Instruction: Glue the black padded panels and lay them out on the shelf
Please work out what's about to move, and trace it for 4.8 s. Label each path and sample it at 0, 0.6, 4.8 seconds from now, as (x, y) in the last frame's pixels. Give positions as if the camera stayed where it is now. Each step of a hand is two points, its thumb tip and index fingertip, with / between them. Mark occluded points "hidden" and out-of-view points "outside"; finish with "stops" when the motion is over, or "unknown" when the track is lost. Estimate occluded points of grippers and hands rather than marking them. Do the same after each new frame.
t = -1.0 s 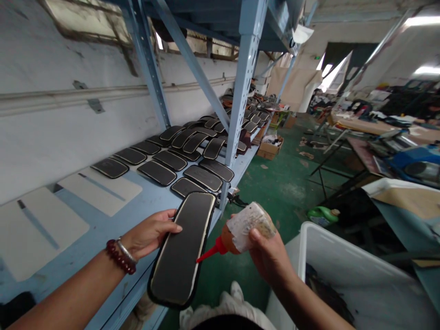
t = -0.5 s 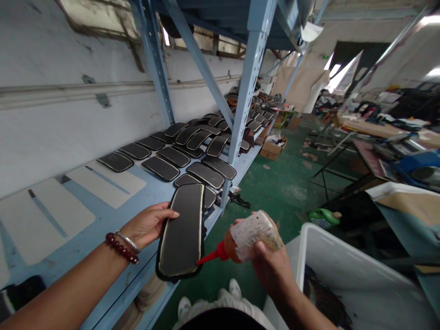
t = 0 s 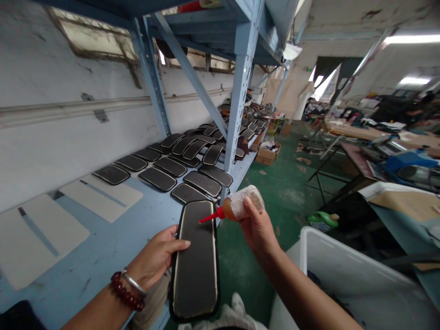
glue bottle with red nozzle: (239, 204) (237, 222) (253, 210)
black padded panel: (196, 259) (192, 258) (139, 193)
left hand: (195, 244)/(195, 231) (193, 242)/(194, 230) (12, 299)/(2, 290)
right hand: (246, 198)/(246, 193) (242, 221)/(243, 203) (257, 203)/(256, 201)

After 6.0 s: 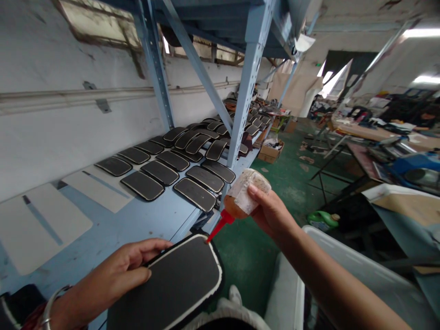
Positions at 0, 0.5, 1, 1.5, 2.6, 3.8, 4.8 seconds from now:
glue bottle with red nozzle: (243, 195) (251, 205) (256, 197) (249, 206) (236, 248) (245, 241) (290, 181)
black padded panel: (168, 285) (166, 279) (175, 265) (176, 265) (168, 254) (173, 239) (171, 235)
left hand: (159, 274)/(175, 249) (155, 265)/(170, 241) (165, 257)/(174, 234) (172, 251)/(175, 227) (163, 235)/(166, 223) (156, 247)/(154, 228) (166, 247)/(159, 244)
right hand: (249, 186)/(241, 179) (258, 196)/(247, 188) (262, 188)/(259, 184) (256, 198)/(252, 196) (243, 253)/(242, 221) (253, 238)/(250, 223) (306, 175)/(293, 171)

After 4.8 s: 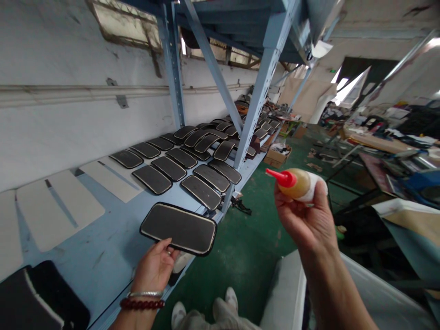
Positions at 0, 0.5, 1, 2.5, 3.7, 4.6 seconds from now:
glue bottle with red nozzle: (300, 185) (235, 248) (239, 242) (276, 211) (260, 226) (250, 241)
black padded panel: (178, 228) (205, 210) hidden (192, 244) (195, 245) (189, 235)
left hand: (173, 239)/(167, 235) (205, 223)/(206, 217) unknown
right hand: (317, 180)/(304, 176) (249, 238)/(235, 232) (252, 230)/(239, 225) (285, 204)/(280, 201) (267, 219)/(263, 216) (259, 244)/(257, 222)

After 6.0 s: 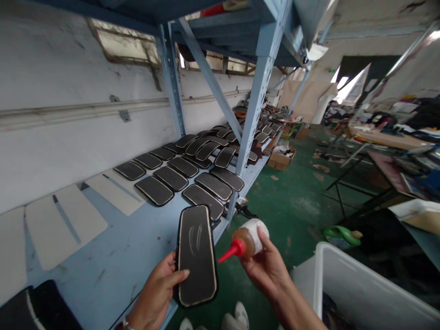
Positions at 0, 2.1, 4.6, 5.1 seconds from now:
glue bottle with red nozzle: (249, 239) (220, 234) (249, 223) (241, 204)
black padded panel: (196, 255) (193, 212) (174, 223) (174, 223)
black padded panel: (15, 313) (15, 313) hidden (145, 322)
left hand: (192, 268)/(192, 252) (190, 224)/(190, 223) unknown
right hand: (256, 228)/(252, 227) (225, 225)/(222, 225) (253, 215)/(249, 209) (248, 193)/(239, 184)

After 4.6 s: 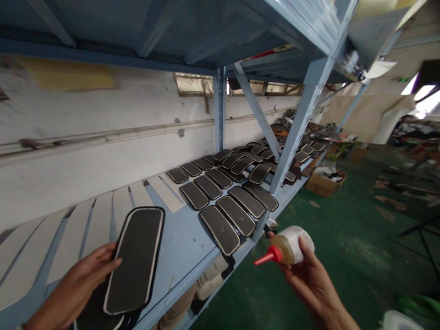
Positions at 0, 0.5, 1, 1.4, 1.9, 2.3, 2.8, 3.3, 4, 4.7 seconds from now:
glue bottle with red nozzle: (289, 247) (288, 222) (289, 224) (298, 235) (302, 231) (298, 233) (289, 256) (287, 290) (304, 268) (294, 273)
black padded panel: hidden (208, 294) (210, 295) (206, 290) (219, 274) (217, 275) (213, 289) (209, 294) (214, 265) (216, 247)
right hand: (295, 238)/(288, 231) (297, 213)/(284, 202) (295, 219)/(286, 207) (305, 229)/(292, 216) (309, 223)/(301, 217) (306, 226)/(301, 221) (298, 250)/(290, 239) (299, 296)/(287, 258) (315, 268)/(307, 242) (305, 278)/(304, 249)

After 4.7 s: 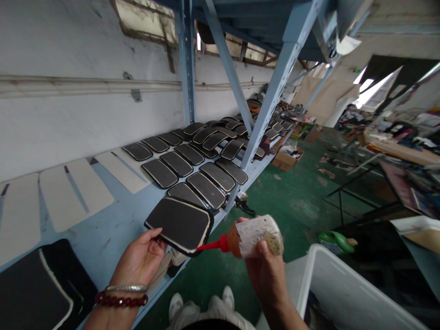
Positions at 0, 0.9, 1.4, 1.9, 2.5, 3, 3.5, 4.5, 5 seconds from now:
glue bottle with red nozzle: (252, 237) (242, 234) (228, 245) (220, 241) (244, 246) (286, 206) (284, 204) (263, 219) (254, 234)
black padded panel: (178, 225) (172, 221) (181, 205) (192, 214) (204, 236) (194, 243) (194, 241) (195, 238) (192, 235)
left hand: (163, 229)/(162, 211) (162, 228)/(157, 211) (183, 216)/(182, 209) unknown
right hand: (261, 241)/(263, 215) (252, 228)/(250, 217) (242, 235)/(227, 228) (234, 231)/(219, 224) (251, 233)/(236, 228) (296, 200)/(286, 194) (293, 199)/(289, 195) (271, 214)/(268, 210) (263, 234)/(261, 217)

